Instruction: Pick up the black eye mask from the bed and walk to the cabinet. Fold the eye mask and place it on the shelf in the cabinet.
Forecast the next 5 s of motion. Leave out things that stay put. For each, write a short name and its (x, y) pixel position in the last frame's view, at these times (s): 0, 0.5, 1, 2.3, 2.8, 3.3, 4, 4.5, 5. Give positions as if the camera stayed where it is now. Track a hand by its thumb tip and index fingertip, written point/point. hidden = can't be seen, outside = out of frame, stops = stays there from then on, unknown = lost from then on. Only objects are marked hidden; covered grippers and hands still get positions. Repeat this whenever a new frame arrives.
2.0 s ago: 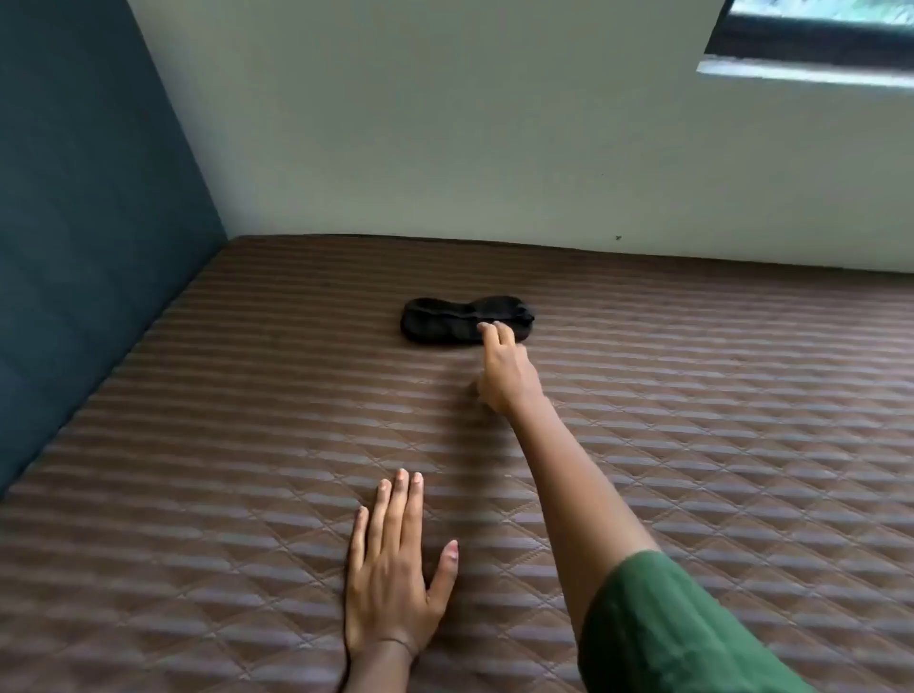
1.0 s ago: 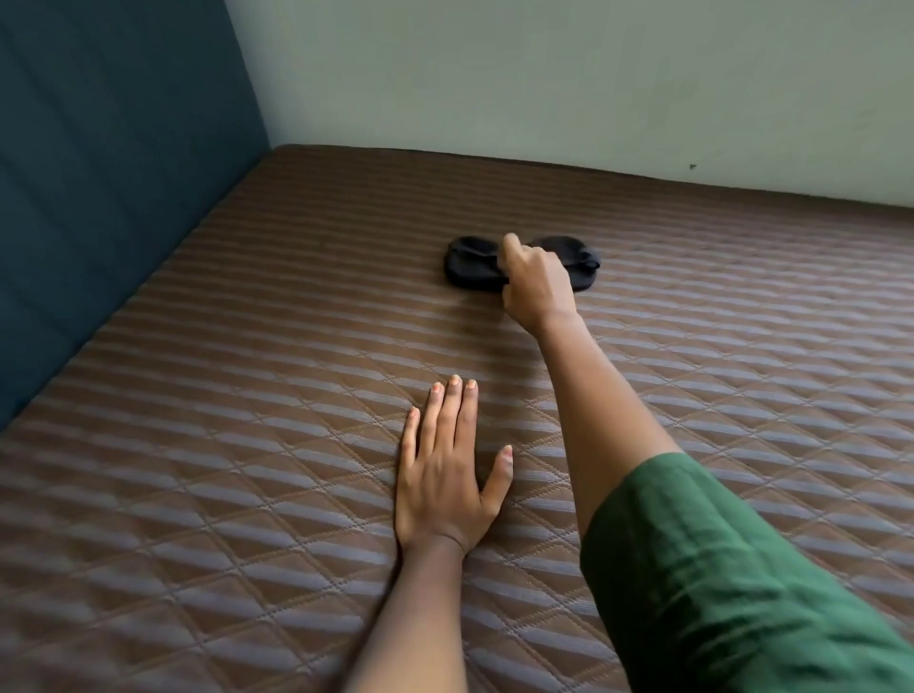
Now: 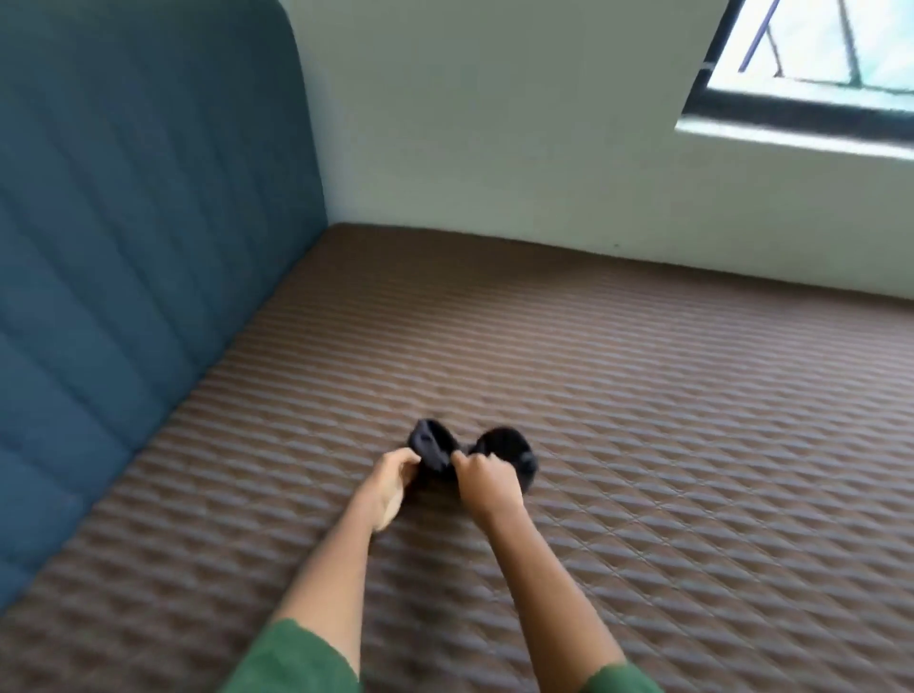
black eye mask: (470, 456) outside hidden hidden hidden hidden hidden hidden hidden
left hand: (426, 455)/(436, 463) outside unknown
right hand: (470, 462)/(462, 455) outside unknown

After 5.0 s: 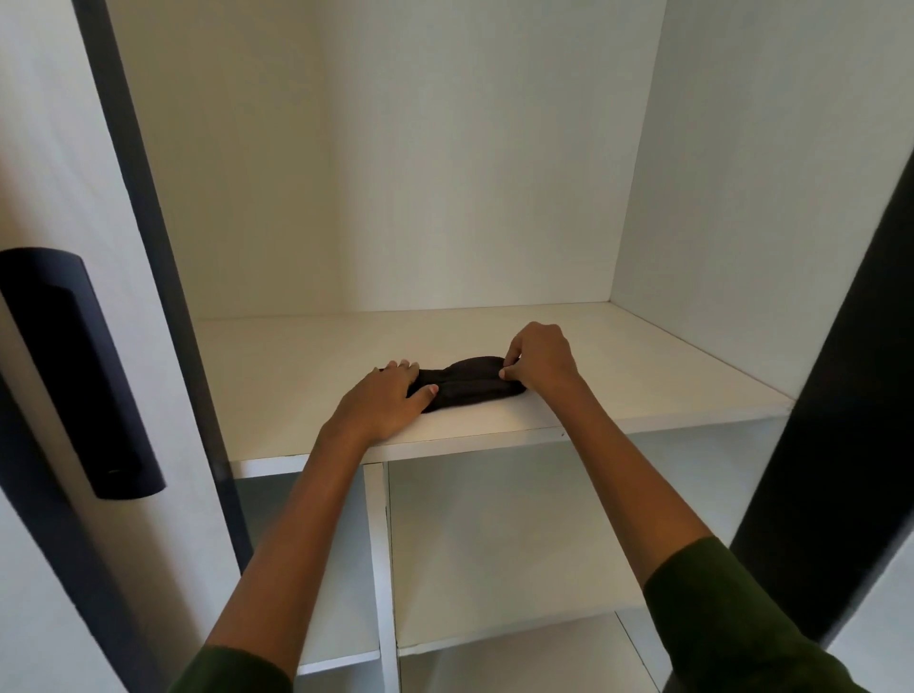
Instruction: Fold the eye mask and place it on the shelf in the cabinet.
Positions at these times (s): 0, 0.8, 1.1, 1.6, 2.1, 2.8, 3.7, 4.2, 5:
black eye mask: (447, 386) (448, 384) (456, 383) (455, 375) (408, 398) (422, 370) (386, 375) (387, 373) (436, 403)
left hand: (432, 383)/(418, 371) (427, 378)/(420, 360) (438, 383)/(429, 348) (444, 385)/(437, 358) (378, 378)/(393, 380) (344, 375)/(348, 386) (385, 375)/(365, 381) (374, 367)/(360, 355) (443, 397)/(420, 380)
right hand: (500, 375)/(510, 365) (505, 374)/(515, 360) (511, 377)/(530, 371) (457, 312)/(456, 292) (419, 346)/(408, 346) (363, 378)/(362, 367) (380, 389)/(402, 360) (387, 382)/(405, 356) (457, 406)/(466, 386)

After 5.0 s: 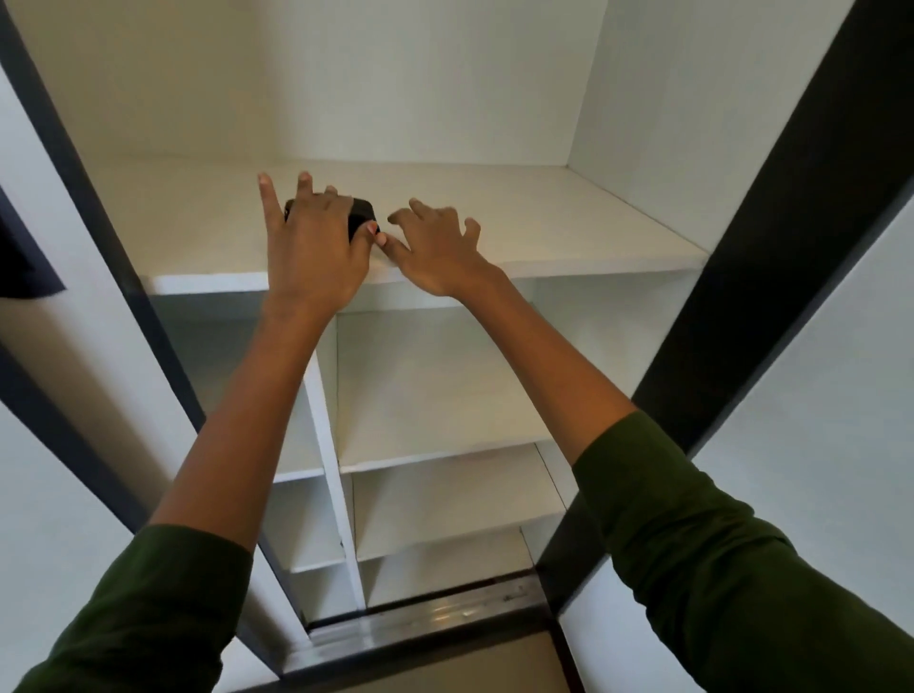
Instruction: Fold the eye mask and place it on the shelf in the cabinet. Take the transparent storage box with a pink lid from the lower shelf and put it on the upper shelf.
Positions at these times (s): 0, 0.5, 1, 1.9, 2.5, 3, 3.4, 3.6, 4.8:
transparent storage box: hidden hidden hidden (484, 456) (475, 449) (477, 451) (483, 472) (497, 487) (590, 528)
pink lid: hidden hidden hidden (483, 433) (479, 423) (480, 429) (489, 448) (502, 457) (644, 467)
left hand: (363, 221)/(342, 208) (470, 331)/(464, 303) (510, 406)/(499, 367) (466, 496)/(463, 486) (440, 441)/(445, 435) (456, 428)/(450, 425) (460, 443)/(456, 441) (472, 458)/(467, 457) (494, 453)/(488, 464)
right hand: (379, 235)/(395, 222) (477, 297)/(468, 253) (494, 370)/(499, 331) (516, 505)/(514, 493) (513, 432)/(511, 439) (501, 429)/(502, 440) (511, 452)/(513, 466) (529, 461)/(530, 475) (690, 417)/(702, 439)

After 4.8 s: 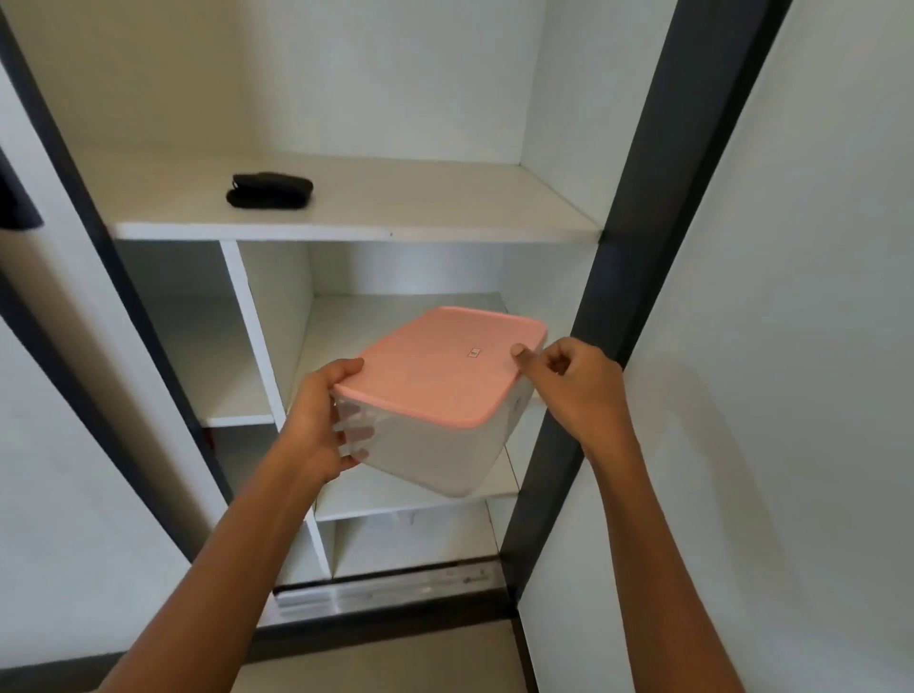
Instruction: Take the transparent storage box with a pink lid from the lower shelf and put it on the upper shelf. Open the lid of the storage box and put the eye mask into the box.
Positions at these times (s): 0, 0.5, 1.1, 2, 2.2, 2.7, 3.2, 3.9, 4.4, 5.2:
transparent storage box: (433, 433) (414, 231) (429, 185) (424, 161) (428, 173) (425, 176) (428, 167) (427, 160) (427, 161) (442, 160)
pink lid: (444, 363) (408, 130) (411, 107) (421, 61) (426, 59) (416, 43) (440, 47) (531, 101) (528, 149) (532, 148)
left hand: (363, 371)/(366, 386) (331, 141)/(332, 160) (371, 114)/(376, 128) (390, 175)/(381, 137) (404, 169)/(381, 143) (397, 171)/(375, 144) (400, 166)/(371, 137) (398, 165)/(370, 137) (398, 168)/(369, 140) (412, 166)/(384, 136)
right hand: (515, 343)/(532, 365) (515, 141)/(529, 128) (496, 133)/(511, 139) (359, 125)/(359, 128) (353, 128)/(380, 145) (364, 112)/(370, 121) (399, 94)/(365, 80) (536, 70)/(541, 21) (536, 124)/(548, 101) (552, 128)/(555, 107)

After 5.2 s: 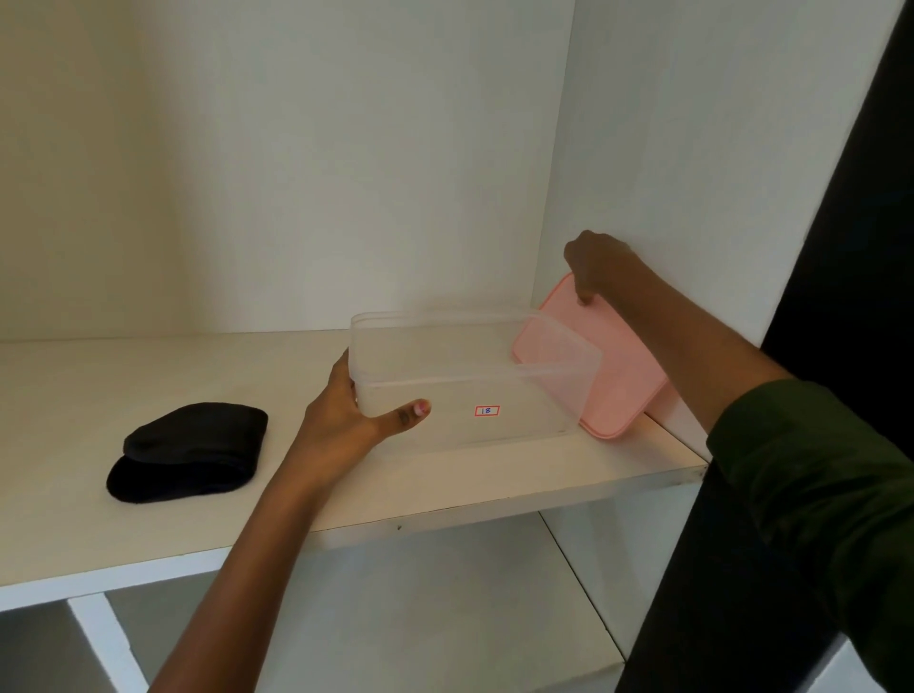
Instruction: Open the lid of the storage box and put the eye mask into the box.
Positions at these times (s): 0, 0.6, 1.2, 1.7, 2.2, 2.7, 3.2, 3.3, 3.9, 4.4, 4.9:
black eye mask: (190, 451) (190, 451) (176, 465) (188, 438) (277, 284) (465, 299) (476, 382) (473, 392) stops
pink lid: (600, 356) (616, 377) stops
left hand: (426, 396)/(376, 339) (379, 393)/(323, 329) (183, 414)/(125, 436) (188, 399)/(150, 414) (250, 237)/(238, 259) (442, 270)/(428, 261) (452, 358)/(444, 354) (444, 371)/(440, 366) (436, 391)/(426, 379) (474, 362)/(446, 354) (541, 315)/(513, 315)
right hand: (593, 302)/(591, 276) (436, 268)/(467, 255) (223, 423)/(253, 379) (236, 402)/(240, 381) (303, 251)/(297, 197) (475, 277)/(463, 264) (498, 359)/(484, 352) (500, 367)/(482, 358) (484, 379)/(472, 362) (511, 339)/(507, 325) (678, 319)/(686, 320)

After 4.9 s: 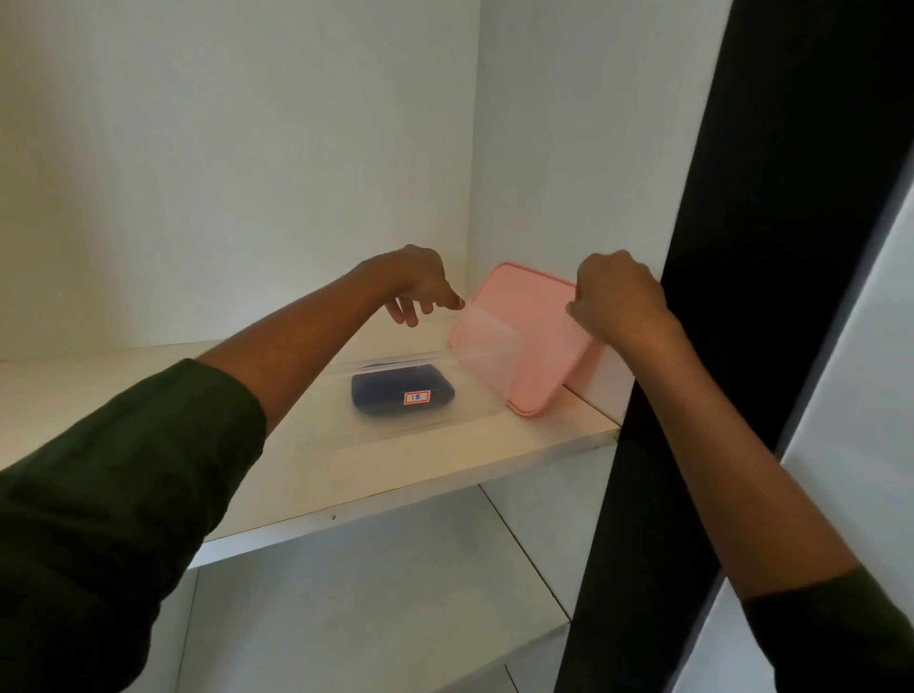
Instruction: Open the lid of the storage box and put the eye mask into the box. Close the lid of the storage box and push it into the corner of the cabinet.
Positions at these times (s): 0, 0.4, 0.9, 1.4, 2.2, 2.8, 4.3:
pink lid: (526, 336) (525, 336) (516, 295) (410, 219) (395, 294) (394, 314) (396, 329)
left hand: (464, 304)/(439, 307) (488, 301)/(464, 303) (439, 283)/(422, 292) (286, 236)/(309, 262) (304, 280)/(301, 288) (311, 280)/(302, 289) (306, 298)/(301, 311)
right hand: (583, 299)/(590, 300) (574, 329)/(594, 308) (556, 280)/(575, 257) (523, 199)/(529, 192) (493, 263)/(487, 271) (470, 296)/(490, 298) (491, 306)/(499, 301)

